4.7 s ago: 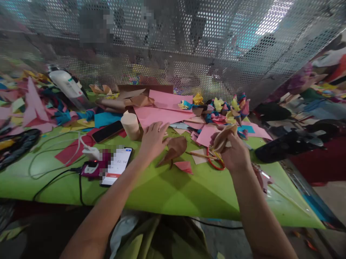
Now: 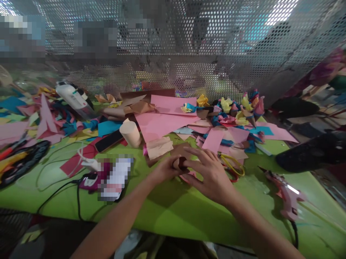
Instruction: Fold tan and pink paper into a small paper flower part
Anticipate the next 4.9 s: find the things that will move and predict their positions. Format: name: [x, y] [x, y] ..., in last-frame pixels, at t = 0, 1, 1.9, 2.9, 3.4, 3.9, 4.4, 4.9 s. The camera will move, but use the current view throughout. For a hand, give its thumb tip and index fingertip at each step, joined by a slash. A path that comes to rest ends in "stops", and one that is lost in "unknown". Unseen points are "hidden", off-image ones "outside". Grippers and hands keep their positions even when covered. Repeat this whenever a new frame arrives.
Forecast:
brown paper cone: [180, 164] [163, 148] hidden hidden [172, 157] [170, 157] [171, 158] [172, 159]
creased tan paper piece: [159, 147] [159, 147] [177, 153] [174, 153] [175, 154] [172, 156] [176, 153] [177, 155]
left hand: [188, 172]/[187, 164] [173, 150]/[167, 151] unknown
right hand: [185, 172]/[181, 167] [192, 153]/[182, 147] [180, 148]/[178, 138] [177, 160]/[173, 161] [183, 157]/[181, 153] [176, 163]/[169, 154] [172, 167]/[172, 163] [180, 156]/[178, 156]

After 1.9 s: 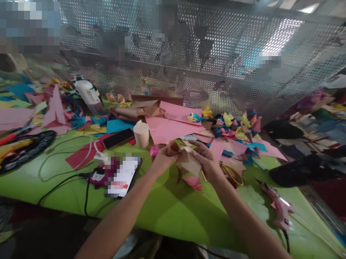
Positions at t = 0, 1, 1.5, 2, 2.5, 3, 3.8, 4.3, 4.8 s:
right hand: [191, 152]/[188, 143] [188, 163]/[183, 164] [193, 160]/[192, 157] [187, 165]/[181, 156] [181, 169]/[181, 165] [190, 159]/[189, 159] [192, 164]/[187, 157] [182, 169]/[180, 167] [182, 171]/[178, 168]

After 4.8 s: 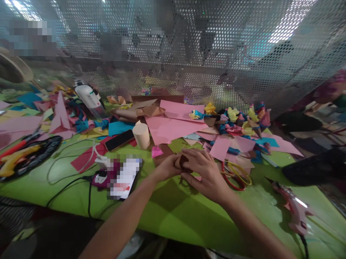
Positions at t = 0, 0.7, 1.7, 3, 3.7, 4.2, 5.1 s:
brown paper cone: [182, 162] [182, 162] [182, 163] [180, 163] [187, 173] [188, 177] [185, 165]
left hand: [191, 176]/[187, 168] [193, 175]/[189, 167] [193, 177]/[190, 167] [190, 175]/[187, 166] [184, 177]/[180, 179] [186, 183]/[183, 182] [196, 178]/[191, 171]
right hand: [183, 172]/[179, 168] [184, 169]/[180, 163] [182, 170]/[180, 167] [189, 166]/[185, 166] [188, 169]/[186, 170] [191, 174]/[188, 173] [193, 163]/[192, 163]

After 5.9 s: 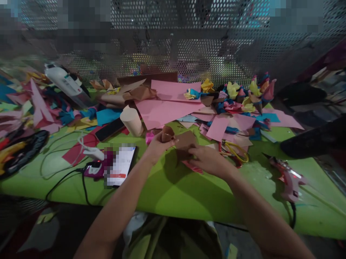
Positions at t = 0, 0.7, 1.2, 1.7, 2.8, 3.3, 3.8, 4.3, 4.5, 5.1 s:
brown paper cone: [167, 135] [177, 144] [176, 144] [178, 149] [178, 147] [176, 146] [177, 148] [179, 146] [179, 145] [181, 148]
small pink paper petal: [192, 166] [191, 146] [191, 140] [186, 145] [187, 147] [185, 146] [184, 148] [187, 142] [186, 139] [182, 141]
left hand: [180, 141]/[175, 136] [191, 155]/[184, 145] [182, 153]/[183, 144] [191, 158]/[189, 143] [189, 155]/[185, 143] [188, 156]/[181, 144] [189, 158]/[180, 147] [189, 151]/[188, 141] [185, 146]/[186, 137] [185, 143]/[188, 140]
right hand: [189, 160]/[188, 159] [188, 142]/[189, 140] [187, 145]/[188, 142] [184, 147]/[186, 144] [186, 150]/[183, 145] [185, 151]/[181, 144] [185, 153]/[182, 148] [189, 147]/[185, 138] [189, 146]/[187, 133] [185, 150]/[178, 152]

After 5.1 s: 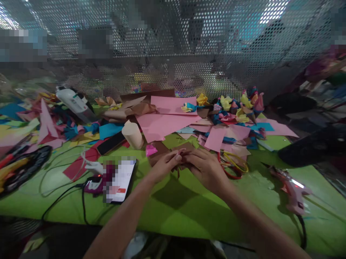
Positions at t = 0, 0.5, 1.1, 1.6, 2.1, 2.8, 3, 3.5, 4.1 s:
brown paper cone: [181, 160] [179, 158] [179, 164] [180, 167] [177, 165] [178, 162] [178, 161] [179, 161] [178, 156]
small pink paper petal: [182, 153] [180, 153] [182, 158] [190, 171] [186, 164] [184, 161] [183, 160] [181, 158] [179, 151]
left hand: [184, 155]/[187, 151] [182, 151]/[185, 149] [183, 160]/[187, 157] [188, 162]/[190, 162] [184, 154]/[185, 162] [192, 169]/[189, 159] [190, 164]/[188, 158] [188, 162]/[189, 155] [184, 155]/[183, 147]
right hand: [185, 162]/[179, 164] [186, 160]/[186, 161] [184, 161]/[182, 165] [183, 165]/[184, 163] [186, 164]/[181, 160] [190, 158]/[190, 162] [188, 158]/[186, 162] [188, 153]/[188, 156] [190, 154]/[187, 152]

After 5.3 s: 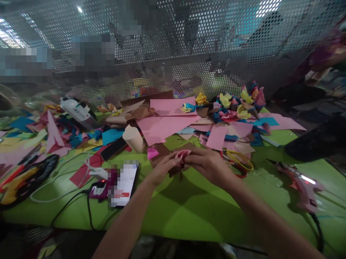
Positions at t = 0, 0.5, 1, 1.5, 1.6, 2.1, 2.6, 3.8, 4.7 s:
left hand: [182, 158]/[187, 152] [185, 159]/[187, 152] [185, 159]/[189, 151] [178, 156]/[180, 150] [178, 155]/[179, 150] [179, 155]/[181, 149] [181, 157]/[185, 151] stops
right hand: [187, 162]/[180, 165] [187, 159]/[185, 159] [183, 164]/[182, 171] [183, 163]/[181, 167] [184, 163]/[181, 167] [185, 161]/[181, 163] [182, 163]/[182, 168] [182, 164]/[180, 168] [184, 159]/[188, 163]

